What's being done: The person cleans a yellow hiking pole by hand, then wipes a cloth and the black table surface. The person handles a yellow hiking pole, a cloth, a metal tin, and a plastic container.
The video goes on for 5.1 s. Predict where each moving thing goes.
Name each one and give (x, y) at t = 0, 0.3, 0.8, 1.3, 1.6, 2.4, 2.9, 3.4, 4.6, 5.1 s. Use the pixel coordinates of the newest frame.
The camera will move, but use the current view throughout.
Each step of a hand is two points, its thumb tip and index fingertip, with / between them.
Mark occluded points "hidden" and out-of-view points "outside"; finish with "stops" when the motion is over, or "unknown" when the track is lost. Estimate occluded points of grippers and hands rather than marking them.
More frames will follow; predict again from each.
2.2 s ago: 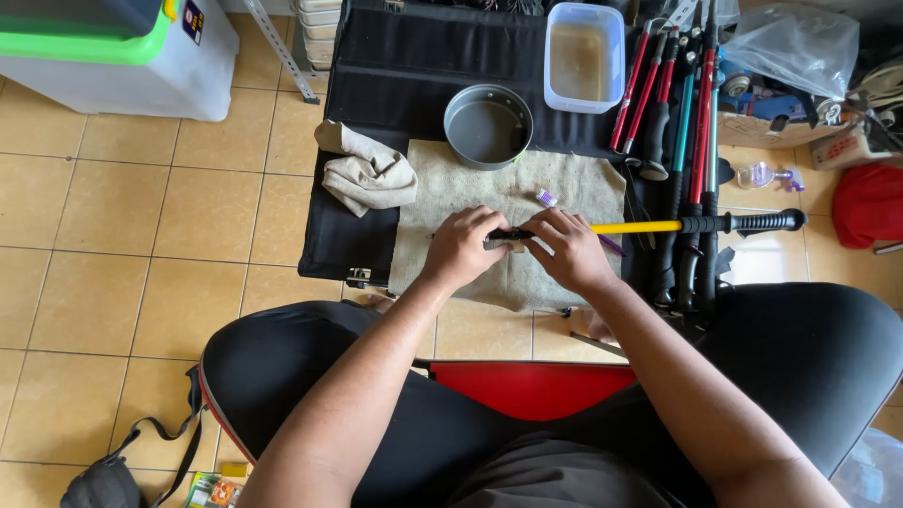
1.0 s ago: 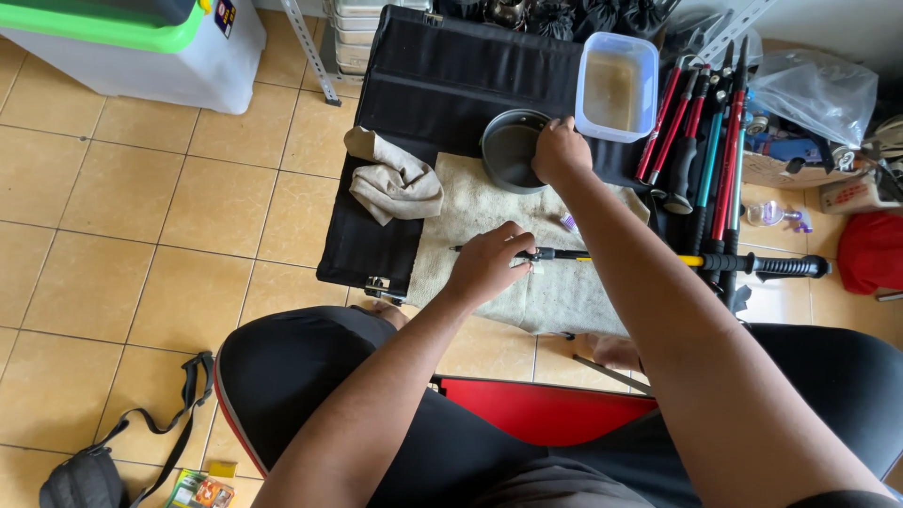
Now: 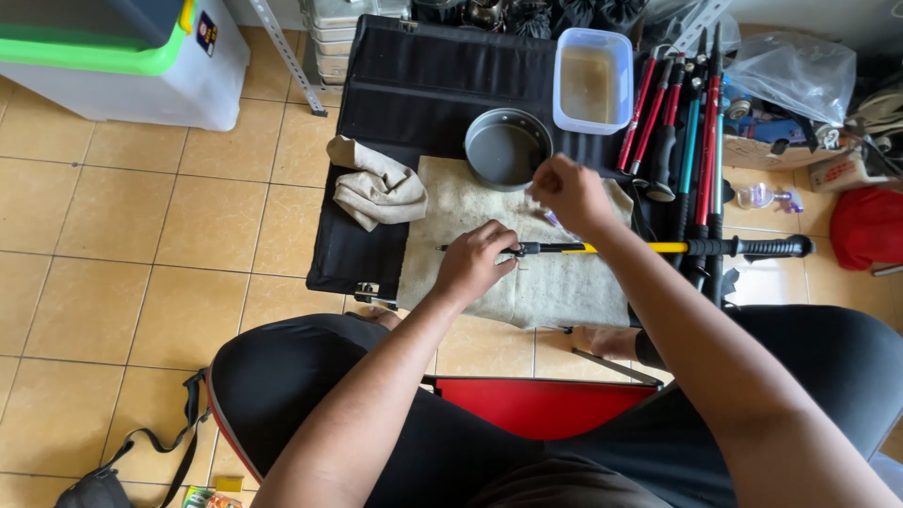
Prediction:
yellow hiking pole: (652, 247) (635, 248) (632, 249) stops
right hand: (532, 193)/(538, 183) (537, 242)/(532, 235) (529, 243)/(522, 234) stops

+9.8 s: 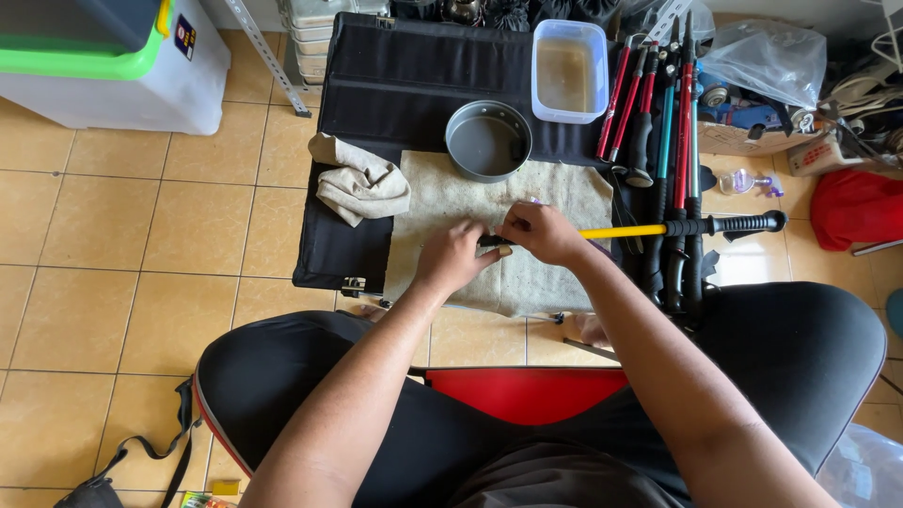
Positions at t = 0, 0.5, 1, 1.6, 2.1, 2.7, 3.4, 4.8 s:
left hand: (499, 252)/(484, 240) (504, 251)/(489, 237) (507, 253)/(487, 235) (515, 261)/(490, 232) (509, 253)/(491, 232) (499, 250)/(493, 234) (503, 250)/(492, 233) (507, 250)/(490, 238)
right hand: (501, 229)/(507, 231) (504, 227)/(508, 231) (514, 229)/(507, 227) (516, 244)/(510, 230) (514, 245)/(509, 234) (505, 229)/(506, 230) stops

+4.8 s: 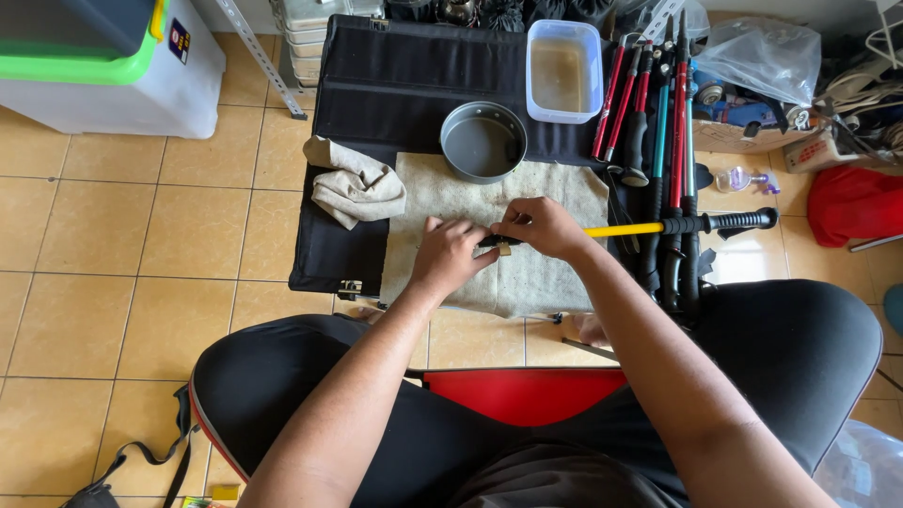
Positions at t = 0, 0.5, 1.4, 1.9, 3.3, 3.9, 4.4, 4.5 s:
yellow hiking pole: (601, 231) (601, 231) (604, 232) (604, 231) (656, 206) (554, 136) (403, 244) (393, 248)
left hand: (504, 251)/(487, 239) (506, 251)/(488, 238) (505, 253)/(488, 238) (510, 254)/(487, 234) (524, 271)/(505, 257) (581, 300)/(563, 271) (497, 264)/(491, 247) (492, 252)/(480, 241)
right hand: (498, 227)/(504, 228) (495, 223)/(500, 230) (522, 245)/(515, 234) (522, 244)/(512, 229) (547, 250)/(545, 229) (548, 241)/(550, 236) (514, 264)/(516, 252) (510, 236)/(512, 237)

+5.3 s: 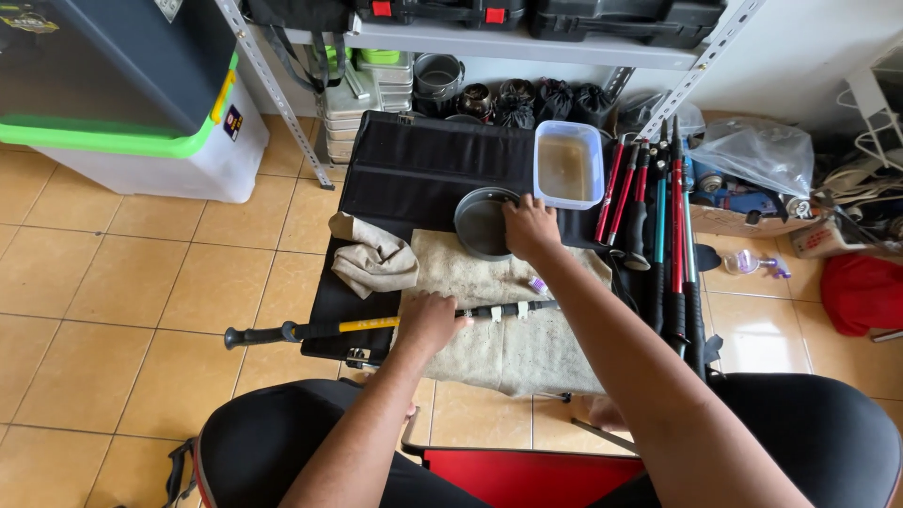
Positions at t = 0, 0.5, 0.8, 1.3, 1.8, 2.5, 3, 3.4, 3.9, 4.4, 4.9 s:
yellow hiking pole: (387, 322) (391, 314) (391, 312) (400, 312) (400, 312) (400, 312) (400, 312) (399, 311) (404, 319) (406, 319) (412, 321)
black rubber pole tip cap: hidden (516, 229) (507, 281) (547, 344) (549, 349) (549, 349) (549, 349) (540, 347) (587, 314) (597, 300) (589, 310)
stained flat beige towel: (504, 305) (504, 305) (504, 305) (505, 316) (509, 313) (509, 316) (511, 321) (514, 311) stops
left hand: (468, 319)/(451, 316) (465, 300)/(463, 301) (474, 304)/(470, 313) (494, 372)/(494, 358) (490, 362)/(490, 374) (504, 367)/(502, 371) (499, 368)/(497, 374) (484, 323)/(491, 298) (482, 320)/(490, 304) (487, 319)/(495, 301) (513, 321)/(511, 305)
right hand: (508, 235)/(508, 205) (504, 233)/(503, 227) (513, 281)/(509, 274) (545, 350)/(543, 334) (520, 386)/(527, 380) (523, 367)/(537, 370) (556, 369)/(541, 371) (544, 366)/(541, 343) (574, 317)/(572, 304) (590, 313)/(588, 293) (580, 320)/(574, 300)

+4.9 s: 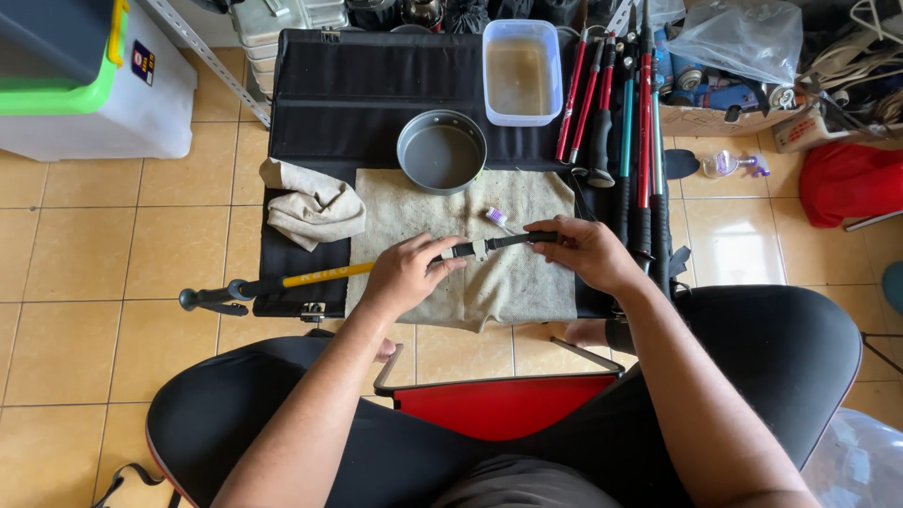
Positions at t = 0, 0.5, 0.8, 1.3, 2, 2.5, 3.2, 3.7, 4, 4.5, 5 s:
yellow hiking pole: (361, 268) (342, 258) (341, 259) (344, 263) (350, 264) (348, 265) (351, 268) (349, 272) (343, 269) (470, 238) (491, 242)
black rubber pole tip cap: (543, 237) (533, 255) (531, 260) (532, 224) (538, 237) (537, 230) (540, 240) hidden hidden hidden hidden
left hand: (463, 258)/(462, 240) (461, 268)/(462, 246) (464, 272)/(462, 249) (462, 254)/(459, 232) (461, 263)/(461, 235) (461, 260)/(460, 231) (464, 265)/(468, 241) (461, 269)/(460, 246) (467, 270)/(469, 246) (475, 261)/(463, 242) (495, 273)/(468, 296)
right hand: (535, 249)/(529, 228) (528, 260)/(519, 250) (528, 251)/(521, 274) (525, 238)/(522, 217) (525, 246)/(528, 230) (536, 231)/(526, 226) (551, 219)/(543, 244) (526, 241)/(523, 245) (530, 233)/(526, 251) (653, 180)/(644, 196) (644, 211)/(653, 181)

